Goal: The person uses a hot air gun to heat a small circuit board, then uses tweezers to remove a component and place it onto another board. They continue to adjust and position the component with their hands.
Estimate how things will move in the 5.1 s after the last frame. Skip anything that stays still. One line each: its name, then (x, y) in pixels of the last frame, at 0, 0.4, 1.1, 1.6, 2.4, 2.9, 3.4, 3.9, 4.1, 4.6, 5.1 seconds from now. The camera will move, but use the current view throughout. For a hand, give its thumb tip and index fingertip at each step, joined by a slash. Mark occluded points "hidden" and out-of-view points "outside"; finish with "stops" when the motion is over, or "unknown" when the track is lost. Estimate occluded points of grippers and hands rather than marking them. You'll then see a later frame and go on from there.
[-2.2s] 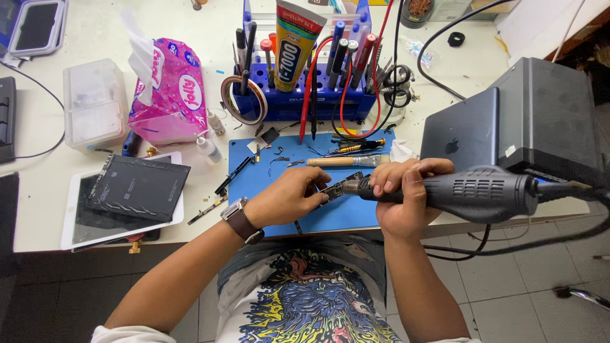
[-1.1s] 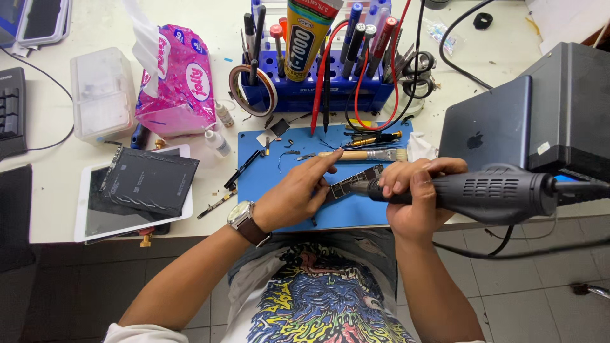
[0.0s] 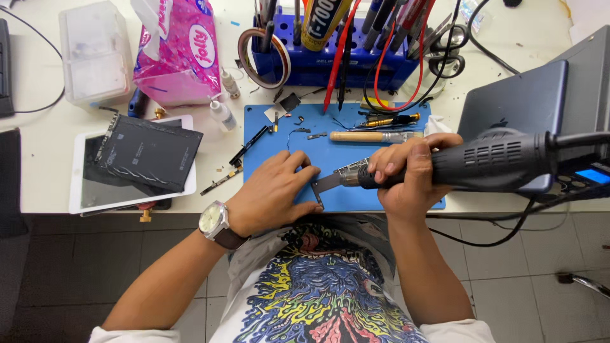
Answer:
black hot air gun: (448, 166) (426, 160) (472, 181) (490, 182) (475, 153) (494, 175) (488, 180) (484, 179) (500, 181) (509, 176) (482, 177)
small silver metal shield plate: (275, 112) (275, 112) (275, 112) (275, 112) (312, 145) (336, 166) (329, 164) (330, 166) (335, 159) stops
left hand: (319, 208)/(315, 174) (316, 198)/(310, 176) (326, 204)/(314, 178) (315, 155)/(306, 148) (284, 113)/(291, 108) (345, 183)/(334, 175) (323, 164)/(322, 145) (326, 167)/(325, 163) (332, 164)/(324, 165) (348, 155)/(354, 146) (372, 164)/(363, 154)
right hand: (426, 146)/(430, 144) (404, 140)/(412, 140) (437, 155)/(452, 158) (467, 152)/(477, 156) (458, 130)/(464, 127) (493, 158)/(495, 151) (483, 162)/(489, 157) (476, 162)/(481, 156) (489, 169)/(487, 157) (531, 191)/(529, 160) (494, 187)/(491, 159)

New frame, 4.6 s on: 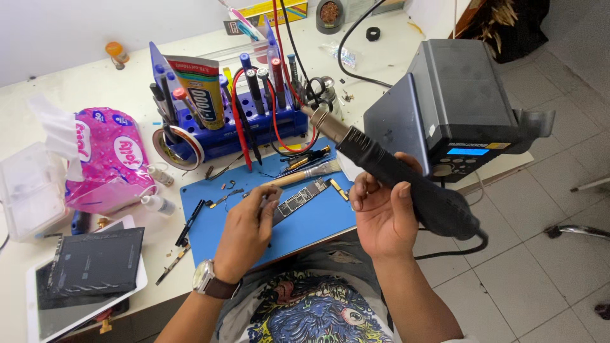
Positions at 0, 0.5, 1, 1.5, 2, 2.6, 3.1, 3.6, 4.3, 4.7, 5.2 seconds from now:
black hot air gun: (396, 174) (381, 181) (360, 180) (501, 176) (540, 128) (512, 121) hidden hidden hidden hidden hidden
long black circuit board: (296, 200) (296, 200) (296, 200) (296, 200) (296, 200) (296, 200) (296, 200) (297, 212) (301, 212) (300, 213) (294, 210)
small silver metal shield plate: (268, 206) (267, 207) (267, 207) (267, 207) (267, 207) (267, 207) (265, 207) (284, 212) (286, 212) (286, 213) (283, 209)
left hand: (273, 200)/(277, 191) (291, 202)/(283, 195) (374, 186)/(373, 179) (547, 191)/(520, 185) (584, 213)/(555, 155) (484, 224)/(479, 176) (264, 212)/(260, 194) (273, 212)/(266, 205) (275, 214)/(268, 207) (275, 214)/(269, 215) (274, 210)/(274, 209)
right hand: (405, 183)/(399, 158) (384, 188)/(378, 166) (394, 208)/(348, 200) (478, 221)/(513, 181) (540, 161)/(526, 178) (508, 169)/(550, 152) (299, 190)/(295, 179) (309, 189)/(307, 186) (305, 204)/(303, 186) (304, 209)/(301, 189) (304, 193)/(298, 188)

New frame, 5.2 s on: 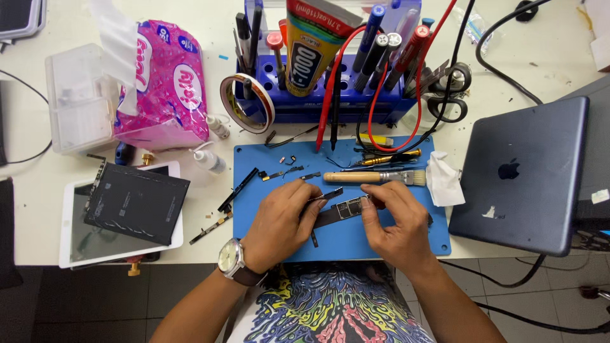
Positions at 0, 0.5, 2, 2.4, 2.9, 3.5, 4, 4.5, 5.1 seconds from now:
small silver metal shield plate: (328, 195) (347, 188) (347, 177) (357, 179) (354, 176) (353, 180) (357, 176) stops
left hand: (323, 201)/(322, 199) (338, 198)/(340, 196) (338, 183)/(339, 185) (341, 185)/(341, 187) (337, 181)/(338, 181) (341, 183)/(340, 188) (337, 181)/(336, 186) (336, 182)/(336, 184) (333, 172)/(346, 168)
right hand: (364, 196)/(359, 188) (360, 215)/(358, 200) (346, 181)/(350, 184) (355, 180)/(359, 180) (366, 179)/(369, 179) (361, 179)/(364, 181) (366, 174)/(370, 176) (363, 176)/(368, 170) (361, 194)/(374, 164)

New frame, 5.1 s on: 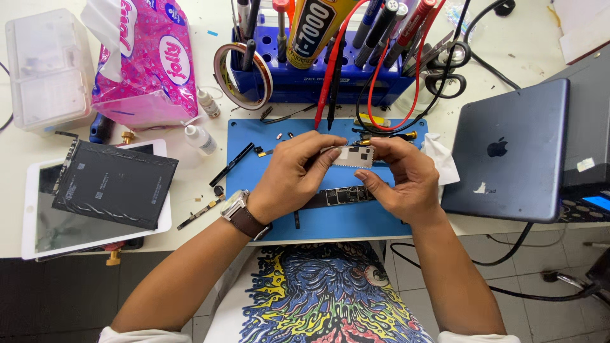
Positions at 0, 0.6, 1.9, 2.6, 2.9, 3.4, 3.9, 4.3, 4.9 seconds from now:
small silver metal shield plate: (352, 156) (357, 161) (324, 140) (325, 144) (320, 152) (317, 157) (314, 156) (328, 160) (328, 166)
blue metal tweezers: hidden hidden (360, 149) (369, 150) (367, 155) (392, 157) (417, 141) (399, 143) (397, 160)
wooden-handled brush: (359, 157) (359, 157) (359, 157) (371, 160) (367, 162) (358, 161) stops
left hand: (337, 148)/(351, 143) (343, 155)/(352, 159) (321, 143)/(334, 127) (320, 145)/(336, 135) (321, 144)/(335, 138) (322, 141)/(336, 141) (324, 146)/(341, 146) (332, 154)/(346, 154) (332, 158)/(345, 166)
right hand: (361, 173)/(374, 143) (368, 162)/(375, 153) (380, 153)/(376, 148) (391, 154)/(385, 148) (389, 158)/(384, 153) (404, 165)/(399, 159) (410, 145)/(409, 140) (389, 149)/(385, 141) (376, 172)/(376, 160)

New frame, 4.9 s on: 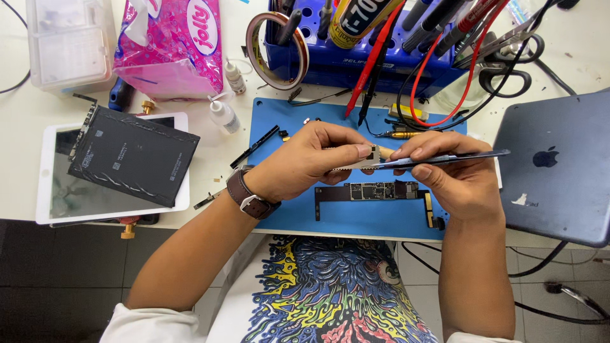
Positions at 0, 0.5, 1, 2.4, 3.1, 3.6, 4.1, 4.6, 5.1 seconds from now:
small silver metal shield plate: (362, 158) (362, 153) (360, 151) (366, 152) (363, 150) (365, 150) (369, 145) stops
blue metal tweezers: (440, 159) (441, 159) (440, 159) (437, 155) (429, 156) (429, 155) (430, 152) stops
left hand: (368, 150)/(380, 159) (365, 145)/(381, 151) (364, 144)/(379, 152) (368, 144)/(381, 149) (368, 144)/(382, 149) (365, 146)/(380, 150) (362, 136)/(378, 134) (361, 136)/(377, 135) (364, 138)/(380, 139)
right hand: (415, 170)/(415, 157) (419, 168)/(422, 157) (418, 168)/(420, 156) (406, 162)/(412, 154) (399, 163)/(404, 152) (397, 160)/(404, 153) (408, 152)/(414, 149) (409, 154)/(418, 145) (412, 148)/(418, 144)

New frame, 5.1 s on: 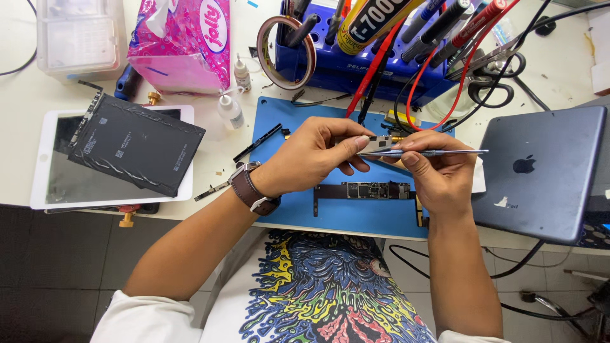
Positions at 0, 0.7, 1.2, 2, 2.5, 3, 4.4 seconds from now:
small silver metal shield plate: (372, 145) (370, 144) (367, 131) (359, 142) stops
blue metal tweezers: (423, 152) (420, 156) (452, 142) (427, 163) (425, 164) (424, 166) (420, 168)
left hand: (364, 139)/(379, 141) (365, 138)/(380, 139) (359, 125)/(370, 121) (361, 142)/(377, 127) (361, 145)/(379, 131) (359, 147)/(379, 130) (353, 144)/(376, 131)
right hand: (405, 152)/(411, 149) (394, 156)/(402, 150) (450, 140)/(450, 134) (403, 156)/(414, 147) (402, 158)/(412, 149) (404, 160)/(412, 152) (396, 162)/(407, 156)

